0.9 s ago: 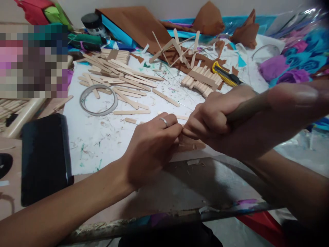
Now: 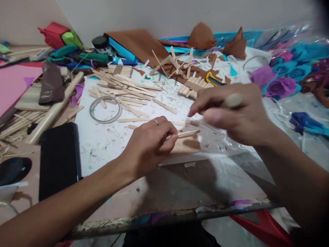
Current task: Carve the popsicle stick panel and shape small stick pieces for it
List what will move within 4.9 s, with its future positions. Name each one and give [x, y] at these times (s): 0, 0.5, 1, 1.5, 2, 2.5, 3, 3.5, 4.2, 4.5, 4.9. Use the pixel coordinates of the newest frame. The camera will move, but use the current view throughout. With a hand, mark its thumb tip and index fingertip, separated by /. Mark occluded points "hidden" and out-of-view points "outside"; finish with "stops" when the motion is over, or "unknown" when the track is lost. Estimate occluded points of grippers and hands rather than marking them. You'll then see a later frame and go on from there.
wooden-handled carving tool: [230, 102] [220, 138] [220, 140] [220, 143] [209, 152] [199, 150] [222, 117] [223, 115] [220, 122] [219, 124] [223, 122]
notched popsicle stick: [184, 134] [182, 131] [180, 130] [178, 135] [178, 137] [175, 139] [185, 130] [184, 129] [185, 125] [183, 125] [182, 120]
left hand: [173, 136]/[174, 141] [176, 132]/[177, 133] [181, 135]/[180, 129] [184, 141]/[180, 142] [176, 142]/[175, 143] [168, 139]/[170, 142] [181, 137]/[177, 139] [190, 132]/[181, 144] [193, 140]/[186, 152] [190, 138]/[184, 151] [191, 135]/[184, 147]
right hand: [200, 114]/[205, 124] [198, 139]/[187, 133] [195, 140]/[187, 134] [195, 144]/[186, 141] [189, 142]/[190, 149] [182, 143]/[185, 149] [191, 131]/[192, 137] [191, 132]/[193, 136] [183, 139]/[189, 135] [182, 137]/[189, 132] [184, 132]/[184, 125]

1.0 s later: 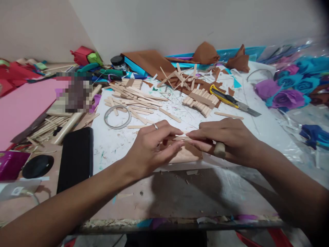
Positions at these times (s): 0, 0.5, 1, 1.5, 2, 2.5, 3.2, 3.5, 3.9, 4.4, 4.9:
wooden-handled carving tool: [220, 149] [220, 153] [210, 162] [200, 160] [224, 129] [225, 127] [222, 134] [219, 136] [224, 135] [231, 136] [239, 122]
notched popsicle stick: [182, 138] [180, 143] [180, 145] [177, 146] [187, 138] [186, 137] [186, 133] [185, 134] [183, 129] [185, 130] [179, 123]
left hand: [183, 143]/[183, 137] [185, 148]/[182, 149] [179, 149]/[178, 150] [171, 146]/[173, 149] [183, 144]/[180, 146] [190, 141]/[183, 151] [193, 147]/[187, 159] [191, 146]/[185, 158] [191, 143]/[185, 154] [194, 142]/[187, 159] [187, 137]/[182, 146]
right hand: [196, 148]/[189, 142] [196, 151]/[188, 148] [190, 150]/[192, 156] [184, 150]/[187, 156] [193, 139]/[194, 145] [193, 140]/[195, 144] [185, 146]/[191, 143] [183, 145]/[190, 140] [185, 140]/[186, 134] [186, 139]/[186, 138] [202, 124]/[206, 132]

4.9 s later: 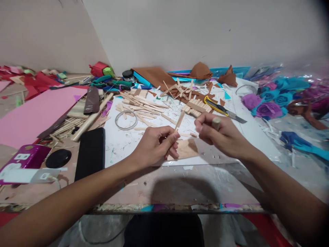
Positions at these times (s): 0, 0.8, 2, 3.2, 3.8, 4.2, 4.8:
notched popsicle stick: [178, 126] [146, 98] [164, 127] [164, 141] [144, 114] [138, 110] [142, 108]
notched popsicle stick: hidden hidden [173, 121] [162, 130] [174, 114] [153, 137] [148, 145]
left hand: [183, 136]/[179, 144] [148, 102]/[146, 107] [167, 132]/[165, 127] [168, 139]/[161, 135] [148, 118]/[145, 115] [142, 113]/[138, 111] [145, 114]/[141, 106]
right hand: [195, 126]/[198, 133] [185, 128]/[183, 125] [175, 126]/[172, 119] [169, 142]/[157, 132] [179, 121]/[171, 114] [157, 139]/[158, 140] [160, 140]/[160, 142]

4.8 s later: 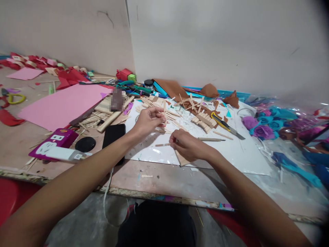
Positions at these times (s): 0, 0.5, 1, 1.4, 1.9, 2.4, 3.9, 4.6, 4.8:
notched popsicle stick: [164, 113] [178, 124] [179, 125] [179, 128] [176, 128] [168, 113] [168, 131] [170, 130] hidden
notched popsicle stick: [163, 145] [176, 116] [176, 118] [179, 121] [177, 120] [184, 112] [180, 142] [182, 141] [186, 136]
left hand: [167, 118]/[164, 111] [180, 129]/[178, 123] [181, 129]/[179, 123] [181, 131]/[180, 125] [179, 131]/[176, 126] [170, 124]/[168, 116] [165, 129]/[167, 121] [165, 132]/[170, 127] [169, 134]/[170, 133]
right hand: [174, 141]/[174, 143] [185, 125]/[181, 119] [186, 127]/[179, 123] [183, 129]/[185, 125] [181, 130]/[183, 122] [185, 123]/[190, 118] [188, 138]/[189, 139] [188, 142]/[188, 145] [193, 136]/[194, 140]

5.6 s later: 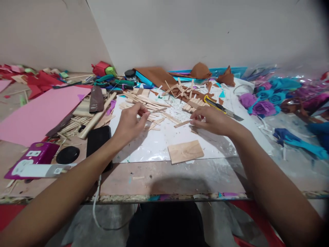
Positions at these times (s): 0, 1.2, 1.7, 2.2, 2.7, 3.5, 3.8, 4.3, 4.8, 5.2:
notched popsicle stick: hidden [156, 127] [161, 117] [163, 125] [166, 128] [163, 116] [164, 118] [165, 124] stops
notched popsicle stick: [182, 124] [170, 126] [170, 108] [167, 121] [167, 118] [172, 113] [172, 112] [169, 117] [165, 124] [168, 126]
left hand: [148, 115]/[148, 115] [150, 126]/[151, 128] [160, 123]/[159, 124] [163, 128]/[162, 127] [164, 127]/[163, 128] [161, 118]/[158, 118] [162, 120]/[159, 120] [168, 126]/[164, 127] [171, 127]/[167, 129] [171, 128]/[168, 131]
right hand: [190, 123]/[190, 123] [179, 127]/[179, 129] [178, 117]/[176, 116] [174, 124]/[172, 124] [177, 121]/[173, 120] [179, 118]/[176, 120] [176, 120]/[176, 126] [174, 122]/[172, 124] [169, 127]/[168, 134] [168, 123]/[171, 128]

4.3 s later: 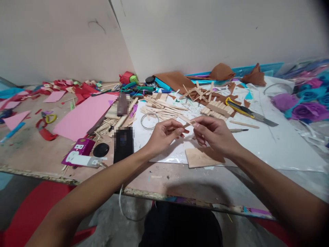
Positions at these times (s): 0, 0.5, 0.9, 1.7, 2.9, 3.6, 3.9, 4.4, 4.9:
notched popsicle stick: [188, 121] [183, 127] [187, 129] [188, 131] [185, 128] [184, 126] stops
right hand: [193, 125]/[191, 127] [188, 130]/[186, 137] [187, 127]/[190, 131] [186, 127]/[189, 130] [192, 135]/[188, 134] [191, 132]/[188, 133] [188, 132]/[185, 131] [189, 135]/[188, 133] [189, 132]/[186, 129]

